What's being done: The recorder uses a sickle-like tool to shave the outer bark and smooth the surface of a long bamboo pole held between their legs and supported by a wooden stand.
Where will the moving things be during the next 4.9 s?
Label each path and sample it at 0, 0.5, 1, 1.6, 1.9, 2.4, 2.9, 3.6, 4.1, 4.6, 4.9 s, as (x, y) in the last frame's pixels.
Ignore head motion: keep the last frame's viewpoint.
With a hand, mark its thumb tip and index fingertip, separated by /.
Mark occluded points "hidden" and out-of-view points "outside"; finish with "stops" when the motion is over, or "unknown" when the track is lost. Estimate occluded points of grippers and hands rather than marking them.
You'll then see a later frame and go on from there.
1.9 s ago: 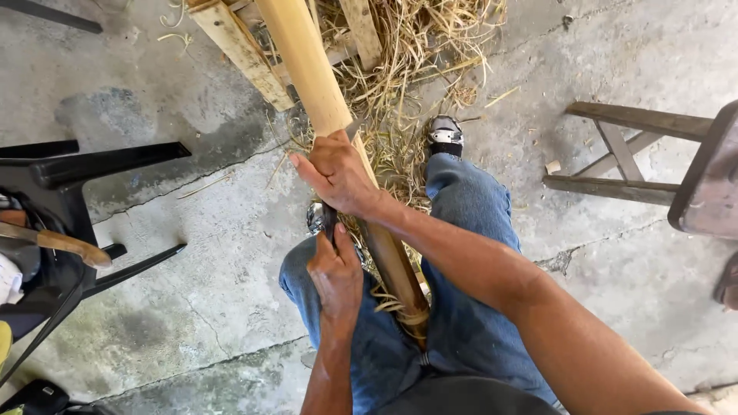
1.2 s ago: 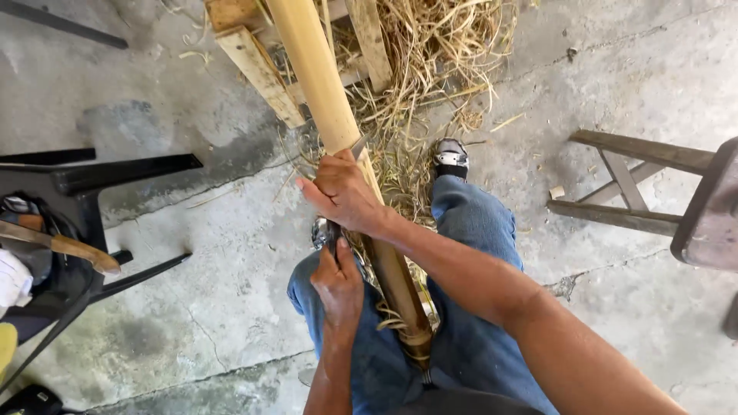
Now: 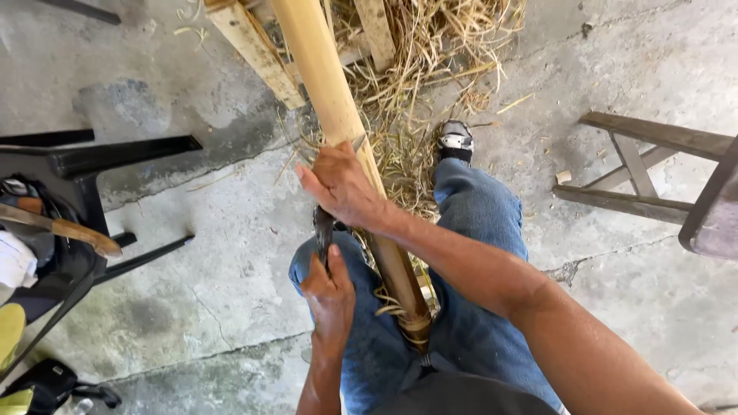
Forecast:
curved steel sickle: (324, 224) (319, 218) (317, 241) (317, 229) (315, 218) (314, 225) (315, 212) (226, 207) (344, 183) (352, 146) (356, 145)
long bamboo pole: (351, 150) (351, 150) (351, 150) (351, 150) (351, 150) (351, 150) (351, 150) (373, 165) stops
left hand: (335, 250)/(332, 264) (326, 251)/(327, 265) (322, 276)/(329, 286) (318, 265)/(323, 281) (316, 255)/(315, 272) (312, 263)/(316, 281) (314, 246)/(308, 265) (251, 242)/(270, 253) (342, 220)/(353, 239) (340, 176)/(332, 187) (342, 164)/(329, 178)
right hand: (299, 177)/(325, 191) (298, 181)/(321, 193) (300, 196)/(324, 208) (306, 190)/(328, 204) (304, 174)/(327, 186) (308, 181)/(333, 202) (314, 174)/(330, 188) (365, 206)/(387, 183) (415, 113)/(415, 98) (388, 128)/(403, 127) (390, 132)/(403, 131)

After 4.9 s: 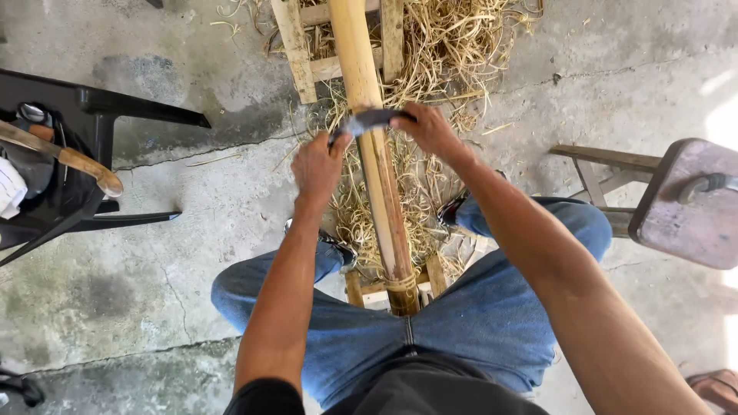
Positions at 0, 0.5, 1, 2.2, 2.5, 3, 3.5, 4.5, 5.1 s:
curved steel sickle: (362, 121) (362, 116) (390, 247) (362, 117) (359, 109) (389, 249) (358, 103) (351, 92) (386, 262)
left hand: (348, 133)/(332, 147) (354, 128)/(332, 145) (383, 252)/(363, 261) (350, 130)/(336, 147) (353, 125)/(336, 140) (376, 262)/(361, 264) (351, 115)/(332, 132) (342, 109)/(332, 126) (374, 269)/(358, 274)
right hand: (394, 114)/(402, 120) (394, 115)/(406, 120) (431, 253)/(432, 248) (393, 112)/(403, 116) (393, 111)/(406, 114) (422, 258)/(432, 262) (390, 99)/(405, 102) (383, 90)/(400, 91) (427, 264)/(434, 265)

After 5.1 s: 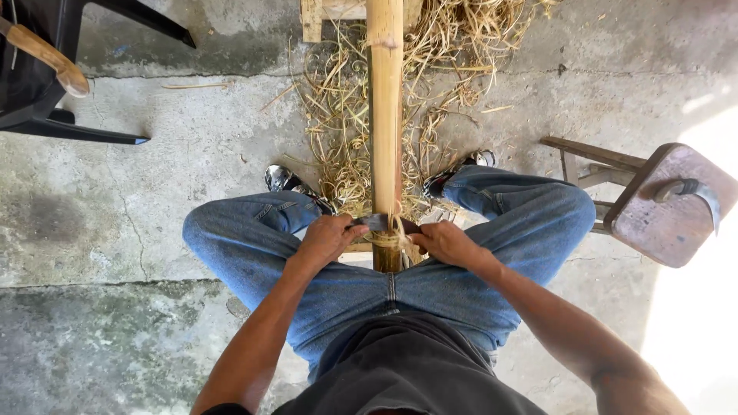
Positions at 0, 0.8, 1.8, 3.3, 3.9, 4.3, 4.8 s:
curved steel sickle: (376, 222) (386, 94) (394, 74) (229, 144) (278, 114) (365, 4) (372, 106)
long bamboo pole: (386, 92) (386, 92) (386, 92) (381, 86) (374, 82) stops
left hand: (365, 226)/(347, 230) (377, 107)/(355, 122) (387, 85)/(362, 95) (248, 177)/(250, 198) (269, 144)/(271, 167) (355, 17)/(338, 41) (361, 118)/(343, 134)
right hand: (415, 231)/(422, 234) (415, 98)/(419, 100) (418, 82)/(421, 86) (371, 163)/(395, 147) (433, 110)/(420, 118) (395, 5)/(407, 9) (402, 107)/(416, 115)

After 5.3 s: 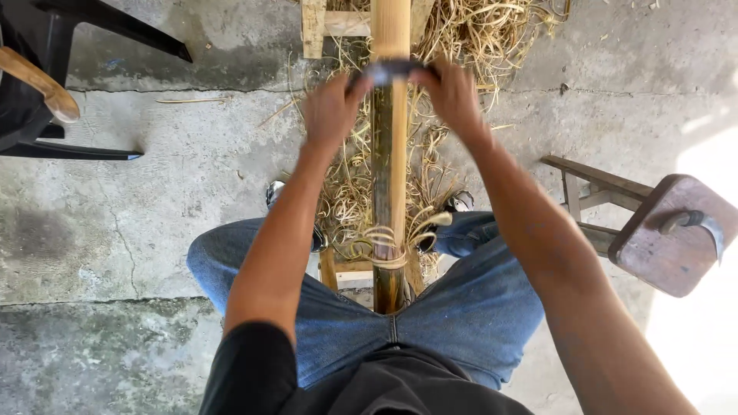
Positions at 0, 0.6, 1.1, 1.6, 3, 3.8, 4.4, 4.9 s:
curved steel sickle: (383, 71) (385, 95) (384, 125) (380, 119) (380, 238) (375, 72) (373, 160) (374, 80)
left hand: (371, 81)/(352, 98) (373, 110)/(355, 124) (369, 132)/(352, 144) (367, 130)/(351, 142) (366, 247)/(351, 247) (367, 91)/(350, 104) (360, 166)/(342, 177) (364, 91)/(354, 104)
right hand: (416, 79)/(429, 71) (425, 101)/(432, 94) (421, 124)/(426, 133) (414, 124)/(427, 131) (414, 249)/(425, 256) (409, 74)/(422, 82) (416, 166)/(422, 172) (421, 77)/(432, 89)

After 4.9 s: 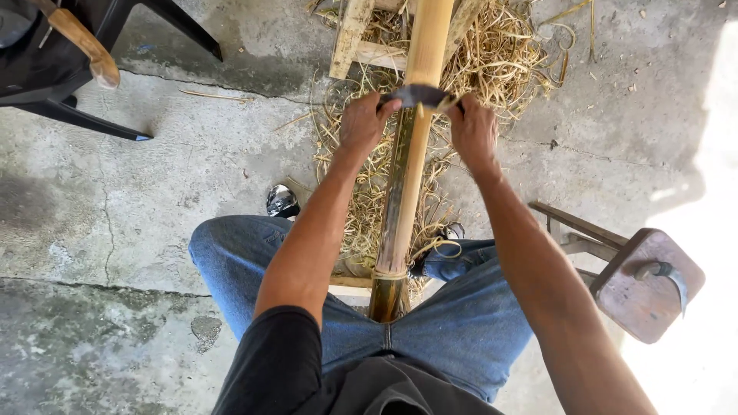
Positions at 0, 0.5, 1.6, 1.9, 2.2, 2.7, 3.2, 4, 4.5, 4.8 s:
curved steel sickle: (407, 95) (359, 222) (419, 100) (435, 51) (426, 89) (400, 228) (426, 81) (420, 90) (413, 152) (392, 251)
left hand: (399, 102)/(384, 112) (346, 237)/(330, 243) (411, 106)/(386, 119) (430, 60)/(402, 68) (420, 99)/(395, 107) (393, 233)/(369, 238) (417, 89)/(394, 98) (409, 95)/(389, 107) (402, 158)/(382, 166) (385, 254)/(359, 252)
right hand: (450, 100)/(457, 113) (437, 238)/(434, 243) (455, 113)/(457, 109) (464, 66)/(467, 74) (452, 100)/(457, 107) (426, 244)/(430, 248) (455, 88)/(460, 98) (450, 93)/(453, 103) (440, 159)/(444, 169) (416, 269)/(430, 279)

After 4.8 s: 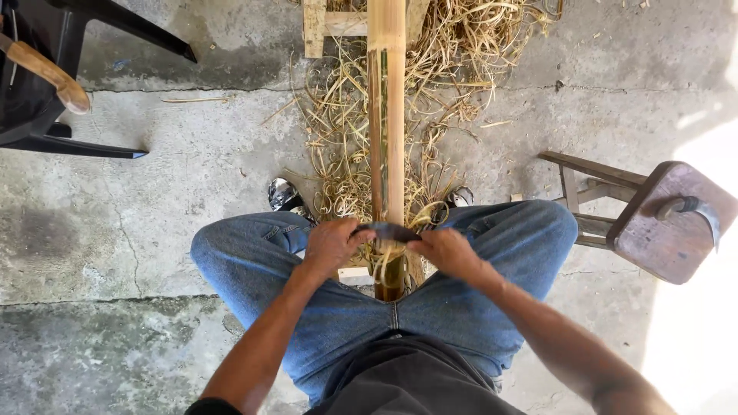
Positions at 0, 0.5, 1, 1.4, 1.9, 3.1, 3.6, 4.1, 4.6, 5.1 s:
curved steel sickle: (383, 231) (385, 37) (387, 211) (381, 81) (382, 99) (377, 142) (374, 129) (374, 68) (376, 222) (377, 37)
left hand: (374, 235)/(349, 237) (376, 47)/(357, 62) (373, 219)/(353, 227) (366, 88)/(351, 105) (369, 109)/(356, 122) (364, 148)/(351, 161) (357, 136)/(349, 146) (365, 77)/(350, 90) (363, 228)/(342, 226) (365, 51)/(353, 62)
right hand: (411, 245)/(428, 253) (418, 36)/(430, 44) (418, 213)/(427, 212) (418, 80)/(423, 89) (419, 101)/(430, 108) (412, 147)/(423, 156) (416, 133)/(422, 139) (417, 63)/(427, 73) (407, 243)/(420, 248) (418, 40)/(432, 50)

